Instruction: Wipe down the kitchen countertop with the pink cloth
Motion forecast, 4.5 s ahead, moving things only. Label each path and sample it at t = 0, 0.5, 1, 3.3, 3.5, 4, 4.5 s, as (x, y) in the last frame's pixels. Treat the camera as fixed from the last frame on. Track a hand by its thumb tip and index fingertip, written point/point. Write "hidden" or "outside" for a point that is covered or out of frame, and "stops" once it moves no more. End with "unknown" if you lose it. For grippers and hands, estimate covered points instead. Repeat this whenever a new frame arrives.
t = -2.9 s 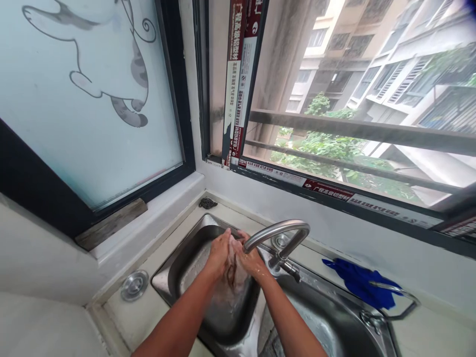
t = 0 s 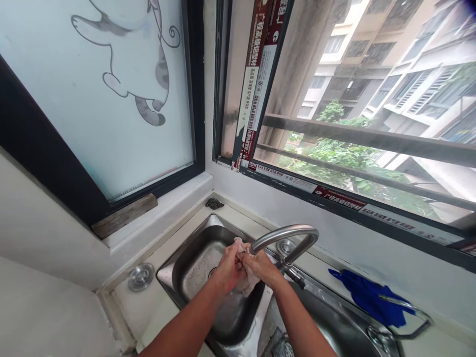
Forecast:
pink cloth: (245, 270) (241, 262) (232, 281) (240, 256) (245, 265) (241, 272) (232, 268)
left hand: (238, 242)/(242, 248) (237, 238)/(231, 239) (248, 252)/(244, 254) (258, 275)/(243, 241) (255, 278)/(251, 250) (233, 254)/(236, 256) (242, 258)/(235, 256)
right hand: (240, 253)/(236, 255) (245, 260)/(244, 261) (236, 266)/(239, 250) (241, 243)/(234, 251) (245, 248)/(239, 250) (259, 250)/(251, 255) (240, 245)/(244, 249)

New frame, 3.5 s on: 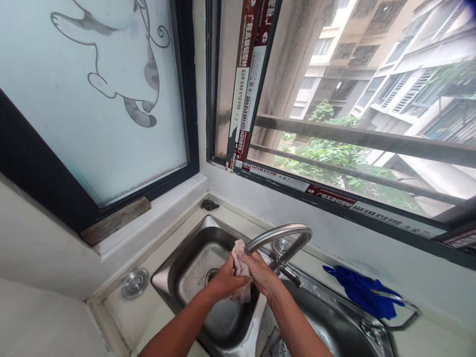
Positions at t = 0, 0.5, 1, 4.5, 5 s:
pink cloth: (241, 268) (238, 274) (228, 271) (237, 309) (235, 312)
left hand: (251, 281)/(246, 252) (229, 257)/(232, 258) (238, 261)/(231, 258) unknown
right hand: (240, 250)/(235, 252) (254, 252)/(247, 257) (236, 248)/(240, 251) (229, 277)/(231, 275) (242, 280)/(241, 267)

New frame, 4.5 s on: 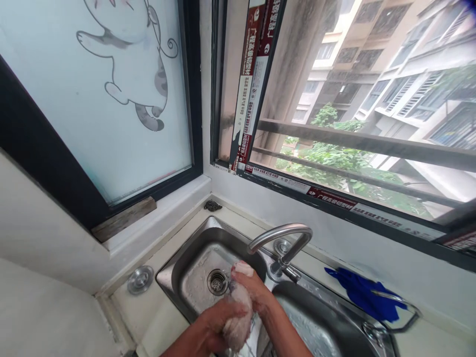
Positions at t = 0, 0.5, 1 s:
pink cloth: (239, 305) (238, 309) (289, 351)
right hand: (232, 275)/(234, 273) (245, 278)/(243, 266) (335, 333)/(294, 312)

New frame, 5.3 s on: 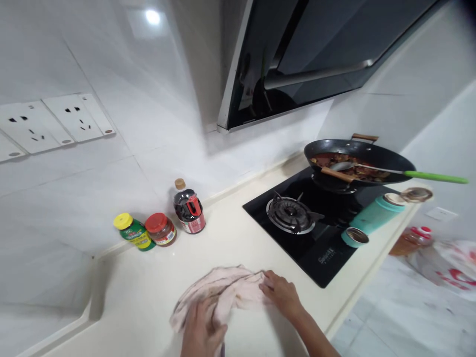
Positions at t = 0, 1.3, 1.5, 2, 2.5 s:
pink cloth: (221, 296) (227, 304) (220, 267) (234, 265) (247, 316)
left hand: (219, 321)/(211, 307) (181, 319)/(182, 310) (167, 265)/(169, 260) (189, 323)/(198, 311) outside
right hand: (266, 284)/(267, 278) (267, 283)/(267, 281) (257, 234)/(255, 230) (290, 277)/(277, 271) (306, 316)/(301, 315)

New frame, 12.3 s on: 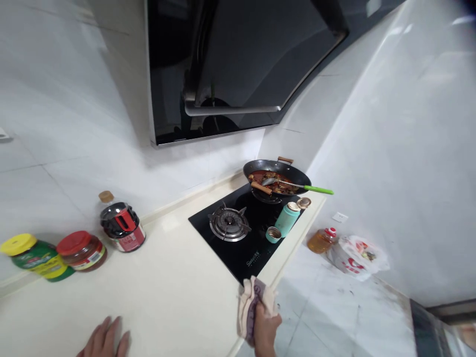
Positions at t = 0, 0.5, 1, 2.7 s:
pink cloth: hidden hidden (225, 311) (155, 289)

